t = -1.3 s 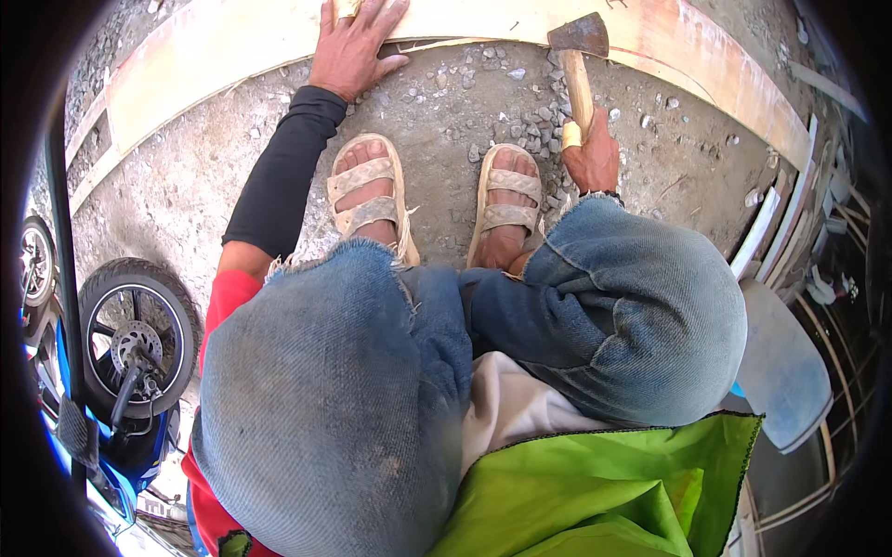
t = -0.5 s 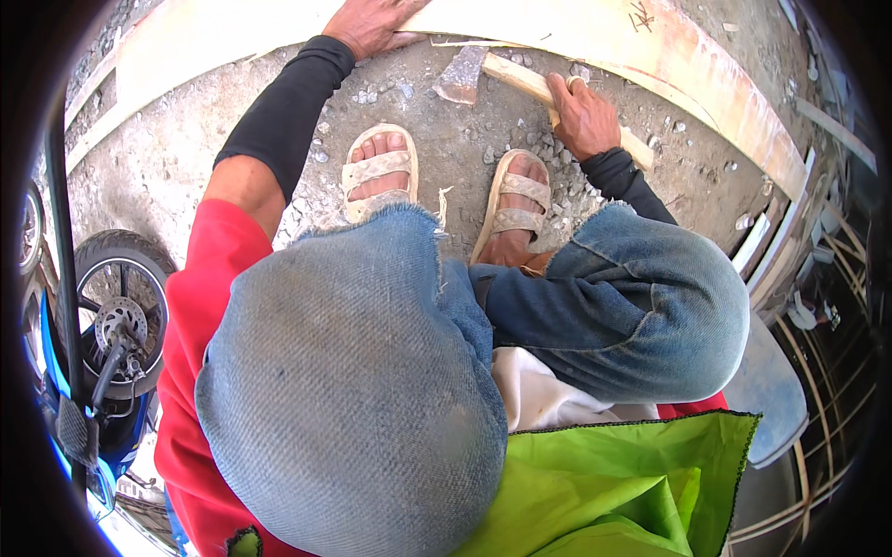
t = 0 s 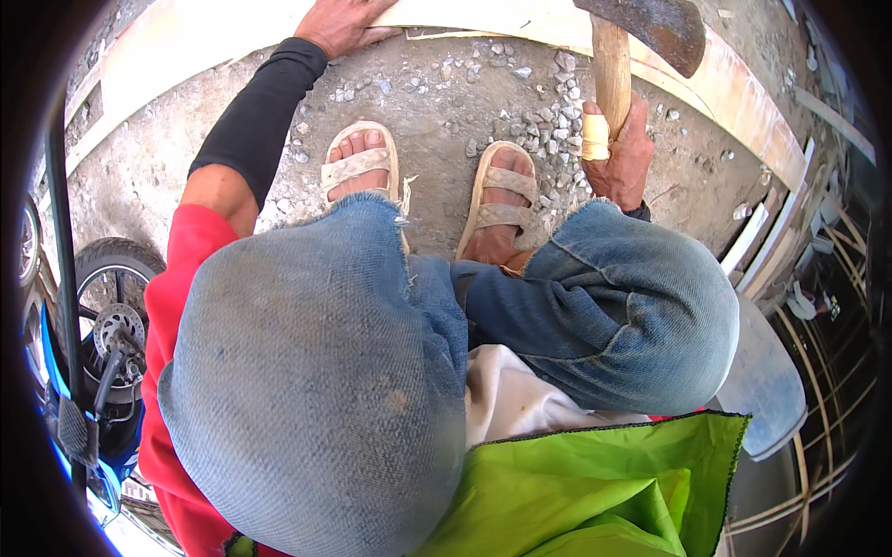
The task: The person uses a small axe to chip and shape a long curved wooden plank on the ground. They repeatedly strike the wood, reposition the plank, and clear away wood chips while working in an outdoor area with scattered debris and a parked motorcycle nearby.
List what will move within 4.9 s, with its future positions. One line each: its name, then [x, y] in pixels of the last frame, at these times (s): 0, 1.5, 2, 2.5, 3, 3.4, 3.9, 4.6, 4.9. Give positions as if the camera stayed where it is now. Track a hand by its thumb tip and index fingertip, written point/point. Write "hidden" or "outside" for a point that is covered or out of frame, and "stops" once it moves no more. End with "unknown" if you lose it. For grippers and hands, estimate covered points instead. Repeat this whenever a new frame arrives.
small axe with wooden handle: [616, 67] [574, 82] [560, 58] [576, 75] [579, 81] [579, 112] [555, 129] [555, 136] [564, 134]
thin wood splinter: [453, 35] [453, 35] [453, 35] [453, 35] [492, 107] [516, 163] [471, 186] stops
left hand: [387, 31]/outside [390, 28]/outside [389, 29]/outside [394, 23]/outside [425, 37]/[419, 28] [479, 164]/[470, 155] outside outside outside
right hand: [580, 107]/[611, 89] [551, 108]/[577, 97] [552, 102]/[573, 95] [564, 118]/[582, 111] [564, 122]/[580, 121] [559, 148]/[576, 142] [543, 168]/[556, 165] [540, 169]/[542, 168] [551, 169]/[551, 173]

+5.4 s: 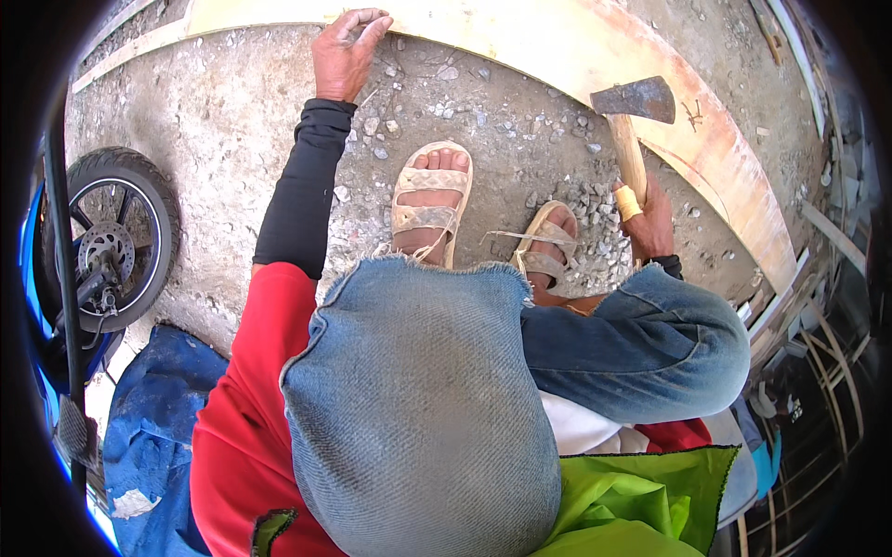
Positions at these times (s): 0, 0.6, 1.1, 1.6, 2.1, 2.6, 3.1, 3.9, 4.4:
small axe with wooden handle: [627, 139] [514, 116] [507, 48] [491, 54] [522, 82] [508, 63] [484, 45] [557, 78] [561, 74]
small metal nail: [354, 32] [388, 29] [399, 39] [406, 37] hidden hidden hidden hidden hidden
left hand: [384, 25]/[380, 17] [418, 20]/[417, 16] [423, 25]/[423, 25] [425, 39]/[425, 27] [405, 32]/outside [374, 34]/outside [378, 29]/outside [375, 31]/outside [370, 30]/outside
right hand: [616, 184]/[625, 178] [513, 159]/[532, 150] [511, 96]/[532, 77] [494, 94]/[510, 73] [522, 127]/[540, 115] [515, 109]/[529, 88] [492, 83]/[506, 55] [502, 91]/[519, 61] [511, 88]/[526, 58]

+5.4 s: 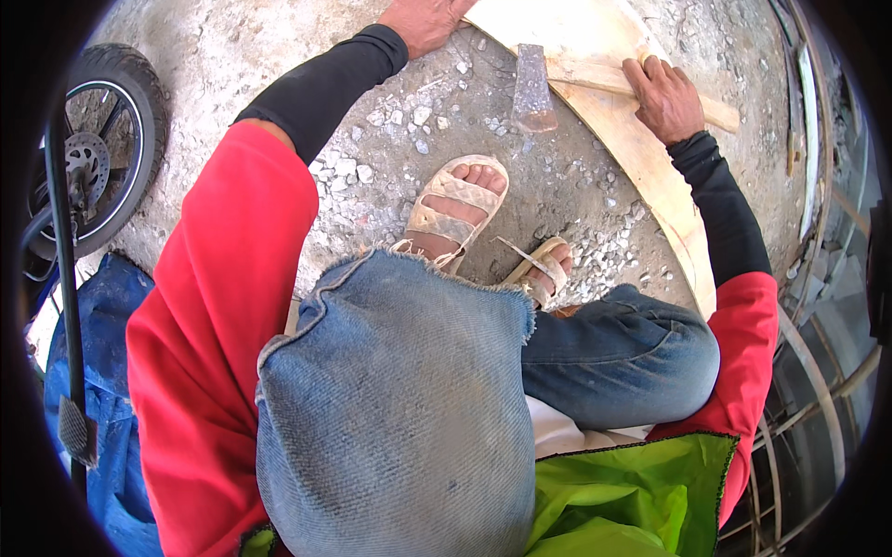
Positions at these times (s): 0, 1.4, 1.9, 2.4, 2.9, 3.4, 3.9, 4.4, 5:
small axe with wooden handle: [585, 77] [648, 87] [554, 90] [575, 190] [577, 218] stops
left hand: [453, 16]/outside [454, 13]/outside [453, 14]/outside [455, 15]/outside [437, 28]/outside [456, 61]/[478, 41] [461, 64]/[479, 46] [462, 66]/[478, 49] [460, 70]/[475, 53]
right hand: [640, 85]/[627, 67] [588, 111]/[619, 93] [565, 130]/[582, 110] [564, 229]/[566, 222] [691, 223]/[694, 218] [687, 214]/[691, 207] stops

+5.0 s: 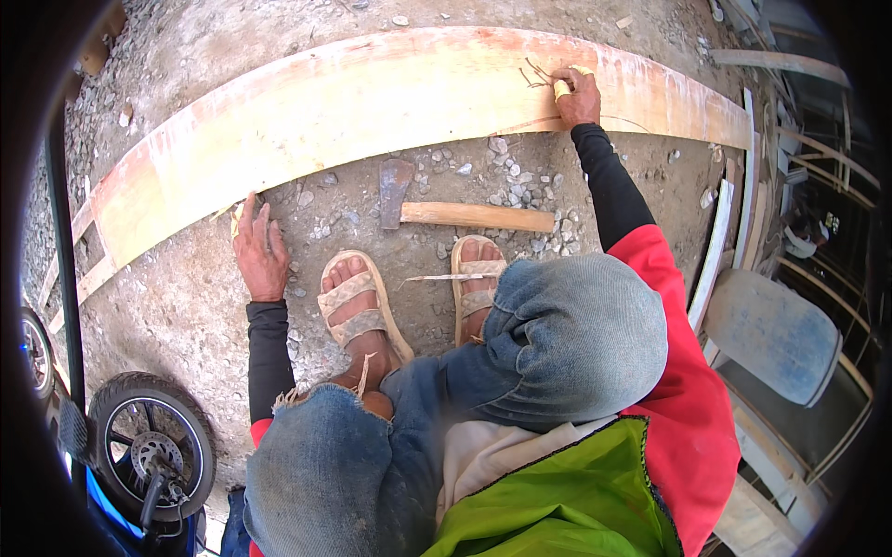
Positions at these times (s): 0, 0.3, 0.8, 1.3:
small metal nail: [544, 77] [541, 80] [410, 95] [413, 95]
left hand: [271, 224]/[266, 205] [276, 224]/[271, 205] [331, 180]/[329, 152] [401, 133]/[401, 95]
right hand: [557, 82]/[555, 74] [556, 80]/[555, 73] [437, 98]/[427, 88] [445, 232]/[442, 202]

